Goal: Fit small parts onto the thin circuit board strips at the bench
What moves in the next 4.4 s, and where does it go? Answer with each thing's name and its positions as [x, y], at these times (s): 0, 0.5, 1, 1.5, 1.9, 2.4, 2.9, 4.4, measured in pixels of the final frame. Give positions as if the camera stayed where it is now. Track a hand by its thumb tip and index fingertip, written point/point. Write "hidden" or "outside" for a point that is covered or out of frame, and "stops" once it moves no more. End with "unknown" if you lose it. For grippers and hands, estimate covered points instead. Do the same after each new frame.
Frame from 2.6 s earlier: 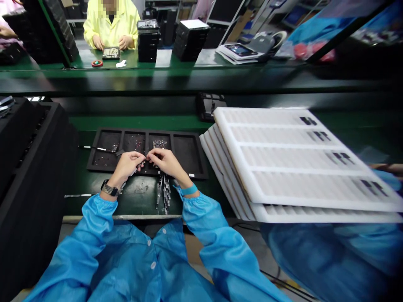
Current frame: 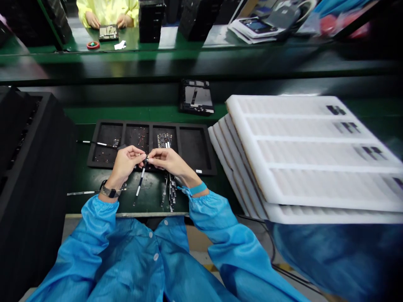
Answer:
thin circuit board strip with flex cable: [144, 168] [129, 164] [91, 161] [98, 155] [133, 147] [140, 150] [140, 152] [140, 73]
left hand: [152, 155]/[144, 155] [129, 150]/[124, 151] [82, 169]/[80, 160] [97, 160]/[92, 152] [135, 145]/[127, 142] [141, 147]/[134, 144] [142, 147]/[134, 146] [141, 93]/[146, 90]
right hand: [146, 162]/[148, 162] [157, 142]/[156, 145] [135, 149]/[134, 149] [134, 150]/[135, 150] [140, 152]/[141, 154] [142, 151]/[142, 156] [142, 152]/[142, 156] [170, 130]/[167, 131]

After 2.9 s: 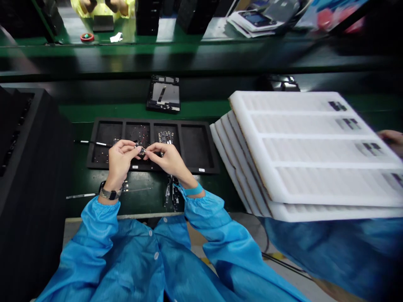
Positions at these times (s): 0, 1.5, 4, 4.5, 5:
thin circuit board strip with flex cable: [142, 152] [139, 68] hidden hidden hidden
small black module: [397, 178] [397, 178] outside [302, 164] [178, 164]
left hand: [144, 147]/[135, 146] [140, 89]/[145, 86] unknown
right hand: [144, 152]/[144, 156] [172, 128]/[168, 129] [392, 170]/[397, 161] unknown

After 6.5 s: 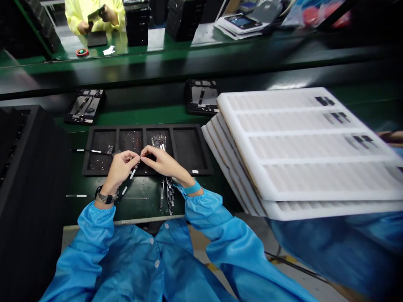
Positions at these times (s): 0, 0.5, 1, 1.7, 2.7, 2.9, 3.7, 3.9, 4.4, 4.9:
thin circuit board strip with flex cable: [135, 169] [136, 170] [139, 168] [137, 170] [121, 154] [103, 140] [99, 142] [111, 145] [127, 148] [129, 150]
left hand: [143, 157]/[140, 160] [141, 158]/[140, 160] [138, 155]/[137, 153] [140, 159]/[138, 158] [114, 151]/[112, 149] [96, 146]/[94, 143] [97, 146]/[92, 140] [111, 150]/[106, 142] [130, 155]/[123, 151] [132, 154]/[124, 152]
right hand: [141, 158]/[141, 158] [142, 158]/[141, 159] [140, 159]/[141, 160] [137, 163]/[140, 163] [136, 143]/[140, 146] [128, 136]/[132, 137] [127, 144]/[126, 144] [129, 151]/[130, 152] [135, 157]/[133, 159] [137, 156]/[134, 158]

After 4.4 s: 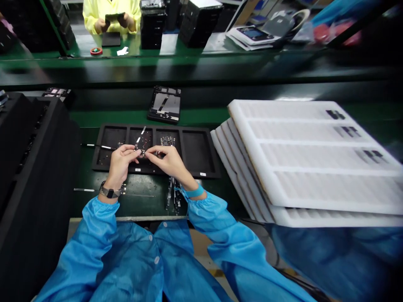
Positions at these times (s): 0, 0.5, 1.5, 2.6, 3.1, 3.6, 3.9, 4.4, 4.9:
thin circuit board strip with flex cable: [139, 145] [140, 147] [139, 150] [143, 154] [144, 155] [123, 98] [127, 104] hidden hidden
left hand: [142, 151]/[135, 148] [144, 152]/[135, 149] [144, 152]/[135, 152] [149, 157]/[139, 153] [148, 158]/[140, 153] [120, 103]/[123, 96] [123, 117]/[128, 113] [124, 151]/[125, 147] [122, 188]/[122, 184]
right hand: [146, 154]/[144, 157] [147, 154]/[144, 156] [148, 157]/[145, 158] [146, 158]/[146, 162] [145, 160]/[146, 163] [164, 145]/[161, 142] [172, 138]/[169, 137] [169, 141]/[173, 137] [163, 145]/[166, 143]

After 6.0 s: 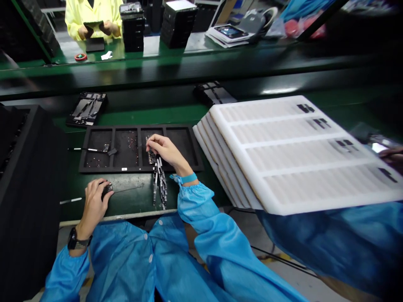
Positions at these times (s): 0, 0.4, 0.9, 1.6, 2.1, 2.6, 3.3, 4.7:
thin circuit board strip with flex cable: [108, 189] [106, 189] [101, 187] [120, 169] [129, 169] [129, 169] [127, 168] [102, 150]
left hand: [111, 190]/[110, 185] [111, 190]/[108, 191] [107, 185]/[104, 189] [125, 160]/[122, 157] [131, 158]/[128, 155] [132, 160]/[129, 157] [128, 158]/[125, 156] [96, 147]/[93, 143]
right hand: [145, 142]/[149, 146] [142, 147]/[145, 150] [136, 155]/[138, 158] [130, 167]/[133, 171] [131, 163]/[134, 167] [130, 164]/[134, 166] [129, 161]/[131, 164] [130, 144]/[127, 142]

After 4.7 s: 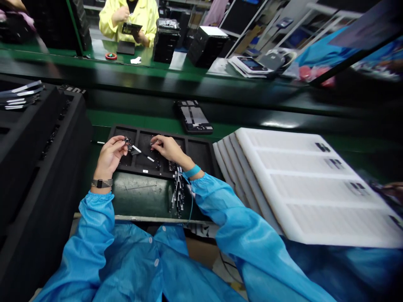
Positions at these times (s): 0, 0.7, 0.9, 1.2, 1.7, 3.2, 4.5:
thin circuit board strip with flex cable: [132, 147] [131, 143] [139, 142] [149, 153] [151, 153] [142, 140] hidden
left hand: [126, 143]/[123, 138] [127, 143]/[123, 139] [138, 146]/[134, 140] [152, 152]/[145, 148] [154, 152]/[145, 150] [145, 138]/[139, 136] [136, 206]/[139, 193]
right hand: [152, 146]/[150, 143] [161, 145]/[161, 149] [157, 154]/[158, 157] [150, 157]/[151, 161] [152, 157]/[152, 162] [167, 152]/[165, 148] [183, 157]/[183, 158]

